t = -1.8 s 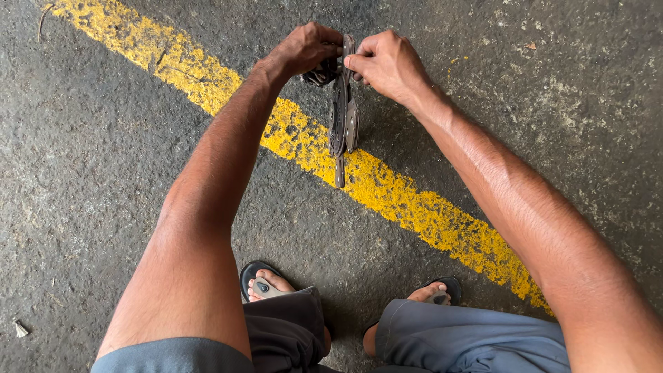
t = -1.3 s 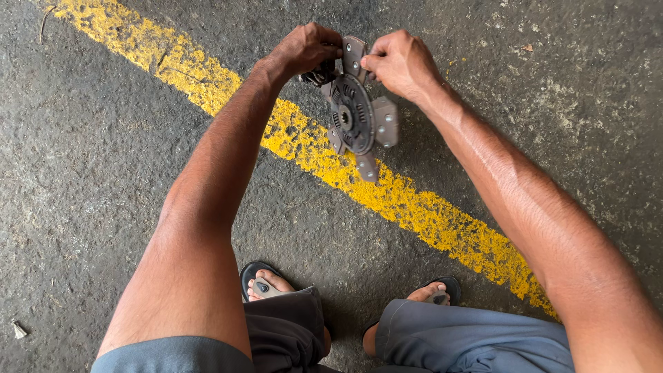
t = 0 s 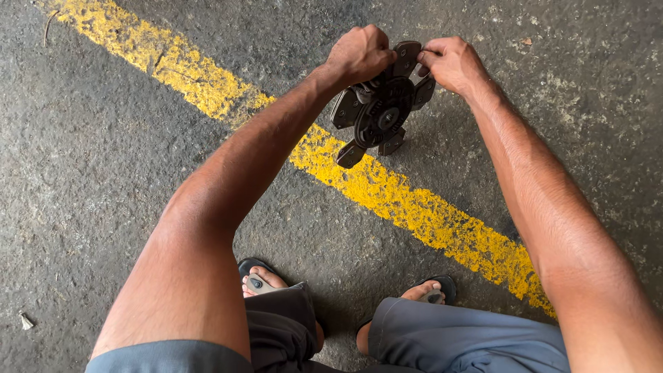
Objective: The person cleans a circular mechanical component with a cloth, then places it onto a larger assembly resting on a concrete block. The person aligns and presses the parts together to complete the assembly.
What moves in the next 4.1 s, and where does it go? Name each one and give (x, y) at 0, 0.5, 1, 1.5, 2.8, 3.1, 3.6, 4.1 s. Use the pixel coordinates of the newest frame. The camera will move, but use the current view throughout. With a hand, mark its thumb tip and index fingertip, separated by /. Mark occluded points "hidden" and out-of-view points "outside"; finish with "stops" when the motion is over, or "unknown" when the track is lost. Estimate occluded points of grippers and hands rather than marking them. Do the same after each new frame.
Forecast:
five-paddle metal clutch disc: (384, 112) (377, 106) (378, 105) (377, 107) (373, 121) stops
black and white striped cloth: (365, 89) (348, 76) (346, 77) (350, 80) (400, 49) (415, 45) (425, 45) (366, 71)
left hand: (391, 54)/(381, 61) (366, 43)/(362, 50) (365, 42)/(363, 46) (364, 46)/(365, 47) (387, 13)/(398, 26) (360, 13)/(386, 25) (410, 70)/(416, 54) (358, 76)/(359, 85)
right hand: (422, 57)/(422, 64) (413, 60)/(415, 70) (416, 59)/(413, 63) (413, 69)/(413, 60) (391, 60)/(381, 65) (415, 41)/(405, 55) (416, 50)/(413, 54) (367, 97)/(362, 83)

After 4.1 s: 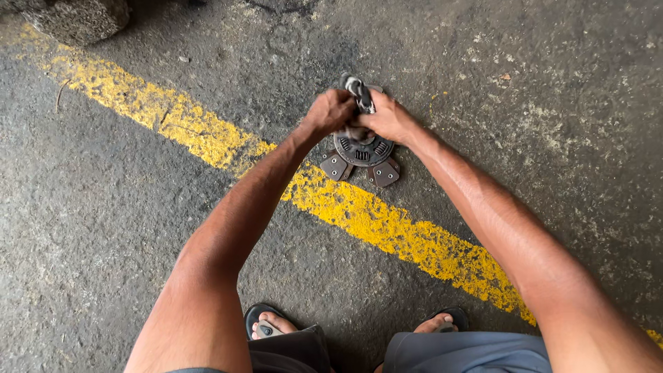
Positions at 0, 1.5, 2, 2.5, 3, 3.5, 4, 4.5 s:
five-paddle metal clutch disc: (364, 142) (358, 127) (357, 130) (358, 132) (357, 132) (356, 132) (358, 133) (360, 137)
black and white striped cloth: (358, 95) (354, 211) (352, 211) (355, 206) (370, 186) (377, 183) (357, 212) (352, 211)
left hand: (352, 100)/(354, 109) (329, 143)/(327, 143) (328, 145)/(328, 147) (327, 148)/(328, 145) (325, 130)/(331, 131) (332, 136)/(332, 143) (355, 161)/(344, 154) (343, 159)/(340, 162)
right hand: (360, 119)/(355, 107) (368, 199)/(352, 196) (362, 195)/(352, 192) (368, 190)/(361, 186) (388, 170)/(381, 158) (398, 169)/(401, 163) (369, 193)/(383, 187) (394, 176)/(402, 169)

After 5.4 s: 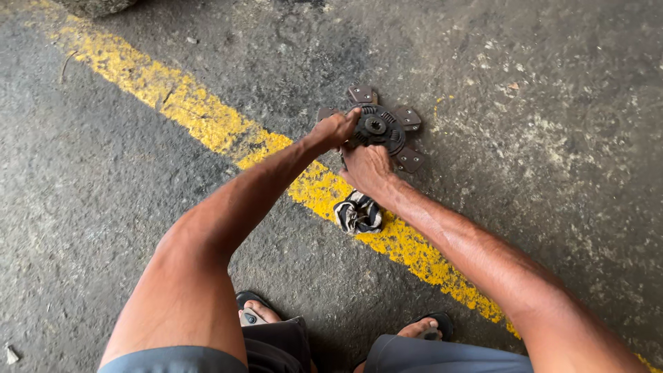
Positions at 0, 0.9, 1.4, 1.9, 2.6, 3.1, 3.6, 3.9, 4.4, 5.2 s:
five-paddle metal clutch disc: (376, 128) (367, 75) (405, 81) (391, 87) (360, 111) (356, 99) (358, 103) stops
left hand: (354, 116)/(351, 120) (351, 48)/(347, 51) (382, 68)/(365, 69) (371, 98)/(361, 109) (342, 91)/(328, 101) (349, 131)/(344, 130) (348, 133)/(343, 130) (344, 124)/(341, 126) (334, 103)/(334, 107) (338, 132)/(335, 131)
right hand: (344, 171)/(351, 158) (378, 73)/(393, 71) (429, 53)/(442, 36) (392, 63)/(394, 31) (421, 90)/(422, 90) (392, 156)/(386, 147) (390, 150)/(386, 139) (387, 151)/(386, 145) (336, 153)/(330, 151) (388, 149)/(384, 137)

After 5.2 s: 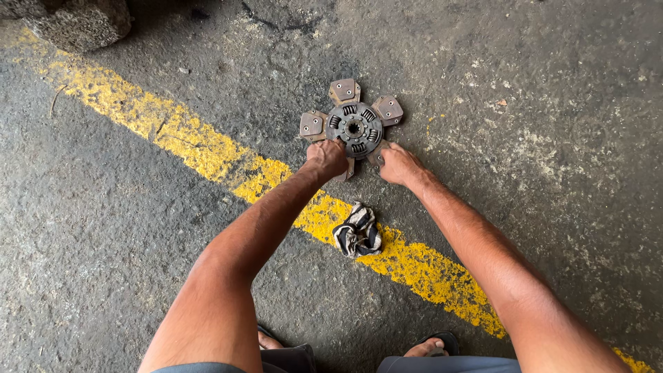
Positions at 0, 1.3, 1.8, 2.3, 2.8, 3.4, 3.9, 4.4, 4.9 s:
five-paddle metal clutch disc: (354, 130) (348, 142) (347, 139) (350, 137) (348, 133) (340, 131) (343, 128) (338, 127) (339, 132)
left hand: (336, 155)/(333, 153) (337, 134)/(331, 133) (345, 176)/(354, 180) (330, 167)/(333, 168) (335, 160)/(338, 157) (330, 174)/(331, 173) (325, 154)/(326, 152) (340, 178)/(339, 176) (298, 151)/(292, 149)
right hand: (386, 170)/(383, 157) (328, 211)/(318, 210) (397, 168)/(395, 168) (394, 169)/(393, 169) (390, 171)/(390, 167) (393, 170)/(391, 168) (387, 170)/(388, 167) (386, 175)/(385, 172) (384, 176)/(383, 174)

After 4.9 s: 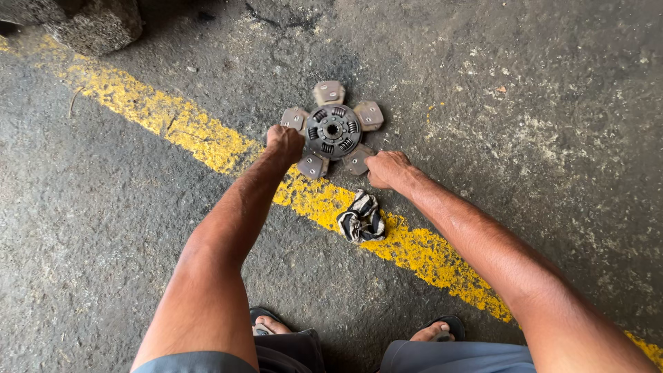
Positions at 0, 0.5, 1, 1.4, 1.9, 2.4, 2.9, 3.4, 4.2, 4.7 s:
left hand: (294, 151)/(289, 149) (347, 166)/(364, 160) (347, 173)/(349, 174) (322, 162)/(317, 162) (307, 149)/(302, 148) (327, 157)/(323, 161) (351, 152)/(355, 156) (299, 132)/(299, 123) (281, 134)/(274, 132) (291, 144)/(288, 139)
right hand: (377, 172)/(377, 171) (381, 172)/(380, 172) (378, 175)/(379, 175) (379, 173)/(380, 174) (376, 171)/(372, 164) (380, 174)/(374, 165) (375, 161)/(371, 148) (371, 169)/(372, 141) (372, 159)/(382, 143) (381, 146)/(388, 139)

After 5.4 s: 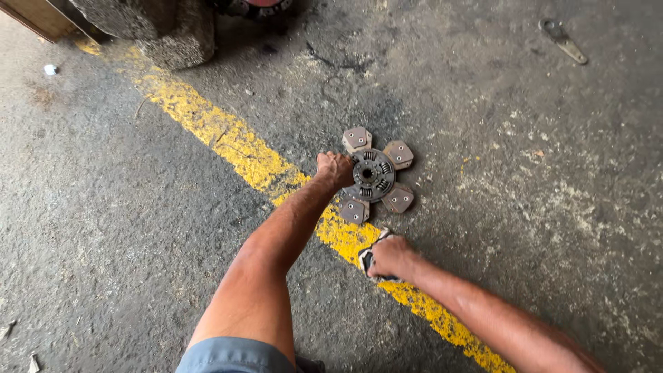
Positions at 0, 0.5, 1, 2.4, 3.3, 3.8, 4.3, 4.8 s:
five-paddle metal clutch disc: (368, 174) (364, 178) (367, 173) (391, 161) (493, 216) (566, 111) outside outside
black and white striped cloth: (375, 259) (370, 236) (383, 241) (387, 254) (370, 255) (346, 42) outside outside
left hand: (347, 178)/(341, 167) (341, 168)/(341, 165) (345, 200)/(335, 152) (383, 166)/(386, 134) (382, 226)/(378, 234) (318, 45)/(333, 32) outside outside
right hand: (373, 275)/(386, 262) (377, 220)/(378, 220) (380, 235)/(381, 234) (369, 170)/(401, 140) (534, 216)/(506, 211) (652, 108)/(599, 114) outside outside

